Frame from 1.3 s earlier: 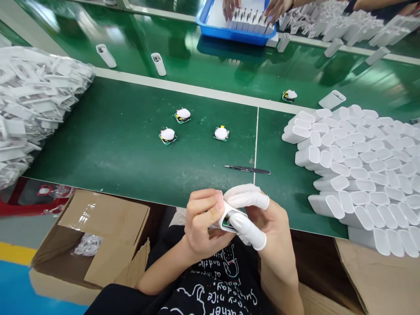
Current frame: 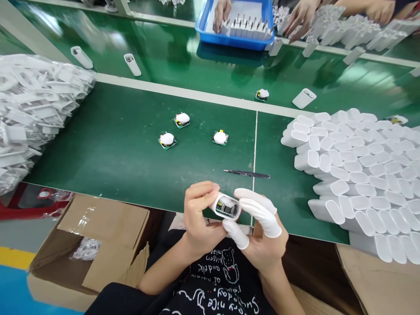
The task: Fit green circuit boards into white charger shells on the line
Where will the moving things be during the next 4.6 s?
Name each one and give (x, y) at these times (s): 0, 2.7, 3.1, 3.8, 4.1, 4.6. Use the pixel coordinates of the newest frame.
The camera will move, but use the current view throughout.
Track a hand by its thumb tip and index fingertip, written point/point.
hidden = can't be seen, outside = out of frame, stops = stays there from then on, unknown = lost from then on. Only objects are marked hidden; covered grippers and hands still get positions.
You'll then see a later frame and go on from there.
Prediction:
white charger shell: (226, 207) (157, 57) stops
white charger shell: hidden (204, 178) (204, 205) (217, 228) (221, 228) (227, 233)
green circuit board: (262, 94) (232, 108) (237, 139) hidden hidden hidden
left hand: (237, 205)/(220, 194) (204, 183)/(207, 163) (213, 221)/(205, 179) (221, 248)/(220, 207) (228, 245)/(228, 205) (230, 246)/(232, 207)
right hand: (226, 214)/(237, 199) (230, 115)/(233, 111) (249, 151)/(242, 131) (222, 308)/(228, 257) (226, 300)/(229, 256) (233, 297)/(233, 251)

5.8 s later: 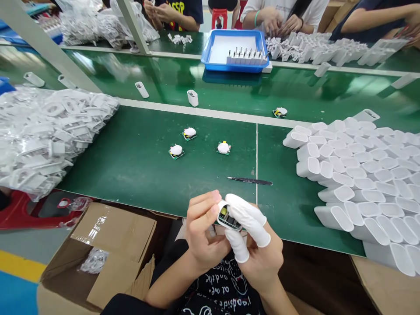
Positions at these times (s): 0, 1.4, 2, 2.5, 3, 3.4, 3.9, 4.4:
white charger shell: (229, 216) (221, 223) (208, 205) (202, 211) (199, 211) (206, 206) (209, 215) (209, 214)
green circuit board: (229, 220) (221, 225) (208, 206) (203, 213) (205, 216) (206, 207) (209, 216) (209, 215)
black tweezers: (250, 180) (250, 180) (248, 184) (243, 225) (238, 224) (243, 222) (245, 227) (247, 193)
left hand: (231, 216)/(221, 209) (231, 224)/(211, 218) (225, 200)/(210, 194) (210, 196)/(200, 199) (204, 196)/(207, 201) (210, 196)/(209, 190) (218, 212)/(209, 193) (221, 213)/(208, 189)
right hand: (228, 226)/(231, 203) (219, 230)/(227, 214) (248, 182)/(245, 178) (249, 227)/(243, 220) (242, 230)/(243, 221) (243, 221)/(243, 211) (244, 225)/(242, 218) (253, 195)/(251, 189)

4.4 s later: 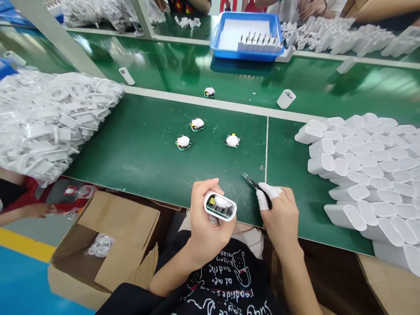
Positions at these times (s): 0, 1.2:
white charger shell: (220, 207) (235, 213)
green circuit board: (220, 207) (235, 214)
black tweezers: (257, 187) (244, 190)
left hand: (231, 206)/(220, 181) (247, 214)/(236, 186)
right hand: (263, 190)/(261, 183) (234, 218)/(242, 204)

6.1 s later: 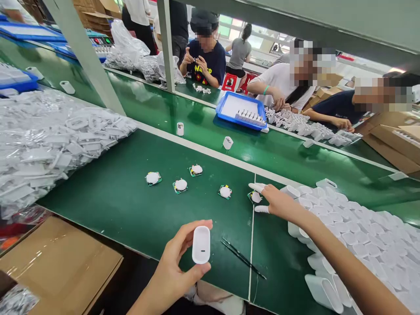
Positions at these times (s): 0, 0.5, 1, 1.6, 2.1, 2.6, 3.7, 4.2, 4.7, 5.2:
white charger shell: (201, 244) (212, 264) (216, 287) (214, 288) (212, 281) (222, 272) (224, 277) (224, 276) (220, 269) (213, 269)
green circuit board: (255, 197) (256, 215) outside outside (232, 309) (233, 283) (233, 285) (231, 285) (227, 277) (219, 277)
black tweezers: (243, 258) (243, 258) (243, 258) (243, 258) (243, 258) (243, 258) (243, 258) (243, 258) (243, 258) (258, 266)
left hand: (207, 259)/(204, 224) (222, 288)/(220, 240) (228, 312)/(235, 264) outside/(236, 264) (230, 305)/(235, 258) (244, 300)/(239, 259) (244, 292)/(231, 268) (244, 289)/(228, 271) (240, 279)/(223, 261) (234, 273)/(227, 245)
right hand: (255, 204)/(252, 199) (261, 224)/(253, 204) outside outside outside/(236, 306) (229, 314)/(241, 247) (230, 297)/(240, 271) (229, 292)/(237, 275) (231, 286)/(239, 267) (254, 267)/(251, 263)

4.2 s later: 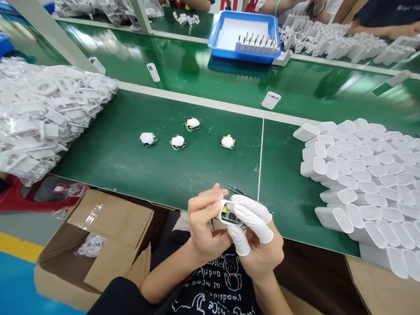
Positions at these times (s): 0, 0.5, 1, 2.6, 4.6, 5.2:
white charger shell: (230, 214) (227, 209) (220, 210) (222, 210) (144, 71) (144, 71)
white charger shell: hidden hidden (299, 134) (299, 134) (289, 129) (249, 154)
green circuit board: (230, 215) (227, 210) (219, 211) (222, 211) hidden hidden
green circuit board: hidden hidden hidden hidden (344, 102) (326, 98)
black tweezers: (241, 193) (241, 193) (262, 203) (253, 196) (245, 193) (245, 193)
left hand: (245, 218)/(224, 203) (242, 212)/(219, 196) (236, 208)/(225, 183) (237, 210)/(232, 186) unknown
right hand: (230, 222)/(235, 206) (232, 217)/(239, 201) (259, 203)/(255, 200) (256, 199)/(251, 194) (280, 142)/(285, 139) (291, 102)/(290, 97)

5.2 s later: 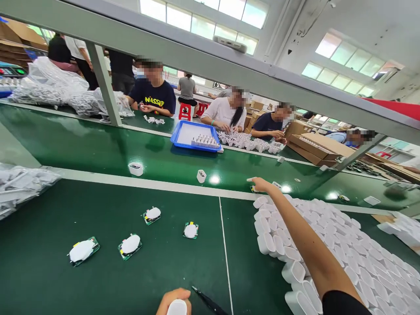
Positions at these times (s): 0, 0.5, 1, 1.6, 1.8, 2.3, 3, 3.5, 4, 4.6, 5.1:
white charger shell: (213, 256) outside outside outside outside outside outside outside outside outside outside
green circuit board: (254, 188) (231, 198) (229, 210) outside outside outside outside outside outside outside outside
right hand: (235, 188)/(234, 183) (228, 197)/(230, 194) (225, 214)/(224, 211) unknown

